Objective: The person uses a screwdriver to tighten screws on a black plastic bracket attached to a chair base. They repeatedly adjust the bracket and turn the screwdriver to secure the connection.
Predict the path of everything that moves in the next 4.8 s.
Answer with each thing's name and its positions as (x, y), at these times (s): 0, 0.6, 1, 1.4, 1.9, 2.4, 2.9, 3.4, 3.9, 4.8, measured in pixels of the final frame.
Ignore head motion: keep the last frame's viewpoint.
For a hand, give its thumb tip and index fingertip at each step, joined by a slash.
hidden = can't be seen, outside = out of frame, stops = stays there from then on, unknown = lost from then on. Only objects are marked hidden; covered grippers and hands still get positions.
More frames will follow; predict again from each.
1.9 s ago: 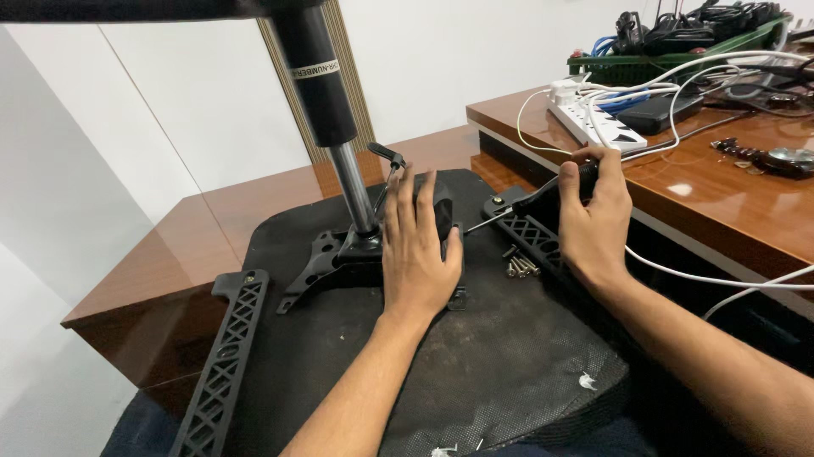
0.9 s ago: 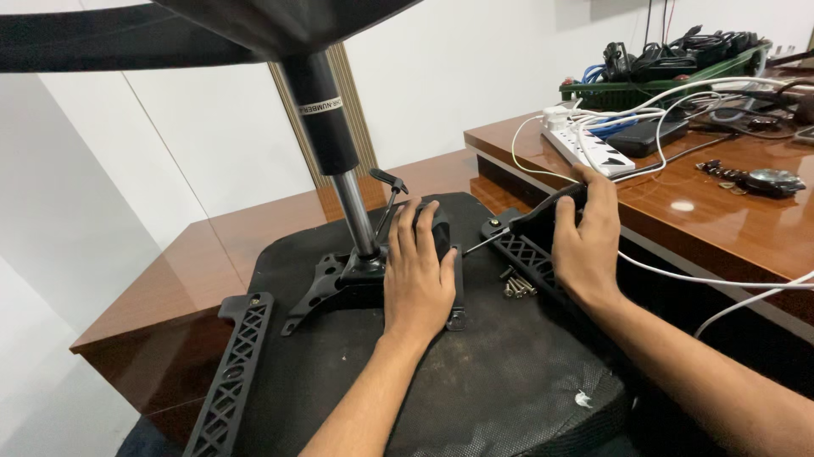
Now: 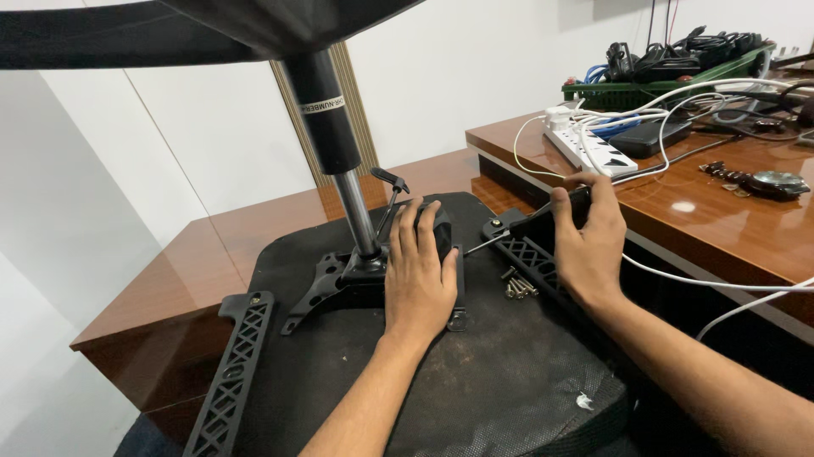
black-handled screwdriver: (534, 218) (531, 220) (536, 223) (559, 210) (540, 224) (525, 233) (522, 228) (519, 237) (520, 234) (535, 235)
black chair bracket with knob, lever and gas-lift base: (373, 268) (374, 267) (374, 269) (395, 259) (388, 260) (377, 270) (372, 275) (385, 270) (377, 266) (377, 266)
left hand: (456, 252)/(432, 204) (455, 252)/(431, 204) (466, 246)/(395, 209) (445, 270)/(408, 232) (420, 283)/(409, 241) (394, 298)/(397, 258) (376, 313)/(395, 265) (385, 311)/(414, 257) (432, 259)/(455, 232) (466, 304)/(464, 277)
right hand: (561, 197)/(572, 191) (566, 195)/(577, 165) (554, 198)/(581, 176) (583, 183)/(618, 175) (560, 195)/(589, 180) (543, 215)/(555, 183) (544, 207)/(564, 189) (536, 219)/(563, 198) (548, 207)/(559, 204) (562, 210)/(570, 191)

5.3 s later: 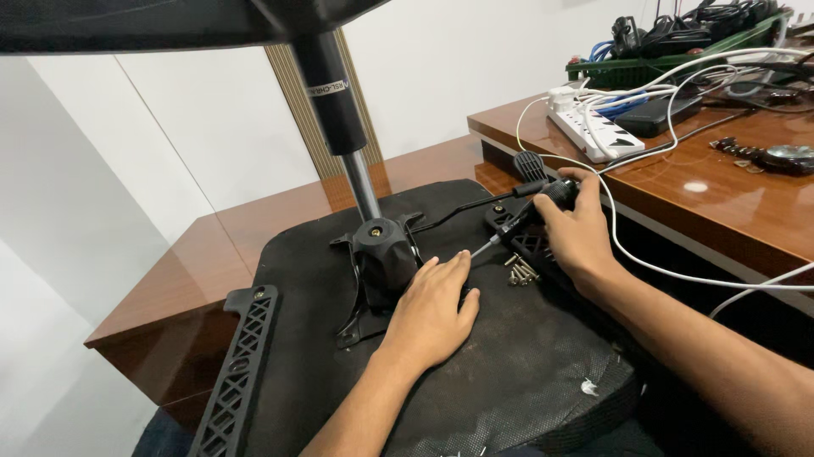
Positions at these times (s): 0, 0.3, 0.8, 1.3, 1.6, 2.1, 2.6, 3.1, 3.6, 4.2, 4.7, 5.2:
right hand: (538, 199)/(561, 174) (542, 197)/(549, 173) (533, 197)/(545, 191) (546, 190)/(560, 185) (539, 199)/(554, 183) (542, 188)/(554, 180) (536, 193)/(539, 167) (538, 200)/(550, 182) (535, 192)/(539, 190) (534, 202)/(538, 189) (532, 198)/(539, 194) (541, 191)/(537, 179)

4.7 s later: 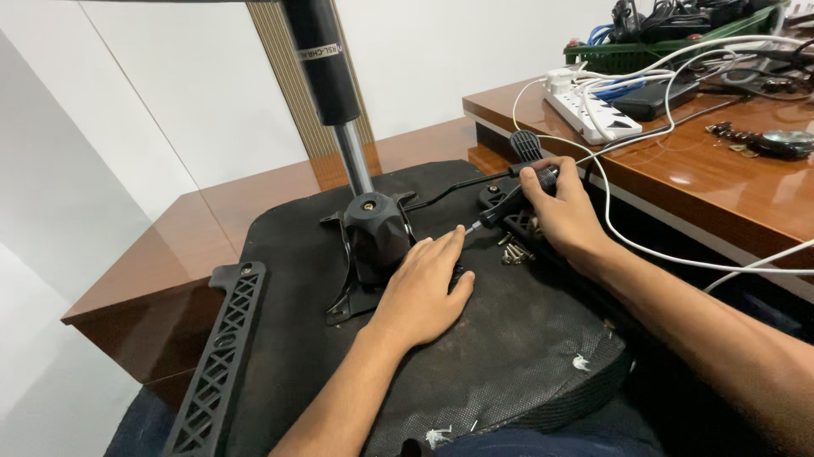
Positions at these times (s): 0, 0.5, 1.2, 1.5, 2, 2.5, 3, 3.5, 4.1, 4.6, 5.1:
right hand: (527, 179)/(535, 176) (537, 172)/(533, 160) (532, 171)/(533, 169) (530, 180)/(537, 162) (526, 173)/(536, 172) (532, 178)/(535, 162) (522, 175)/(529, 167) (533, 184)/(532, 155) (536, 173)/(530, 158) (530, 172)/(526, 157) (525, 180)/(538, 166)

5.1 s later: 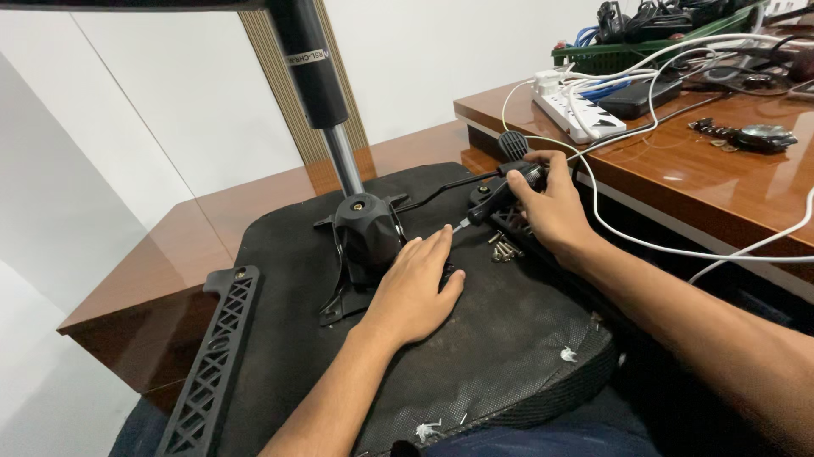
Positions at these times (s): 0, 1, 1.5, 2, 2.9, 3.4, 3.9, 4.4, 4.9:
left hand: (459, 274)/(444, 225) (460, 274)/(445, 226) (438, 246)/(448, 220) (401, 231)/(370, 224) (435, 243)/(435, 205) (460, 275)/(432, 230) (460, 273)/(439, 223) stops
right hand: (515, 179)/(527, 166) (524, 171)/(520, 165) (521, 167)/(532, 162) (520, 171)/(530, 166) (497, 174)/(510, 162) (508, 175)/(497, 167) (505, 171)/(497, 163) (500, 165)/(500, 163) (502, 176)/(499, 164)

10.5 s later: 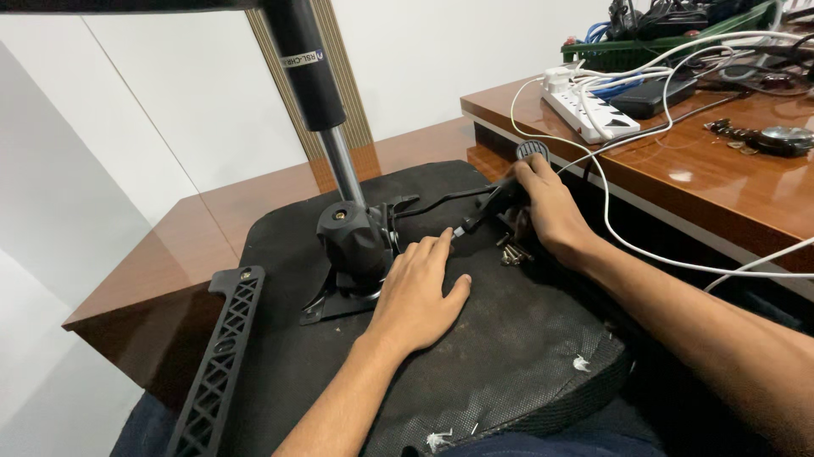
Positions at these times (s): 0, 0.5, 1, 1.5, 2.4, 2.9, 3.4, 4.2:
right hand: (516, 162)/(509, 173) (520, 171)/(506, 173) (522, 173)/(508, 177) (519, 172)/(507, 172) (520, 174)/(508, 172) (523, 172)/(509, 176) (520, 176)/(505, 174) (507, 178)/(512, 182)

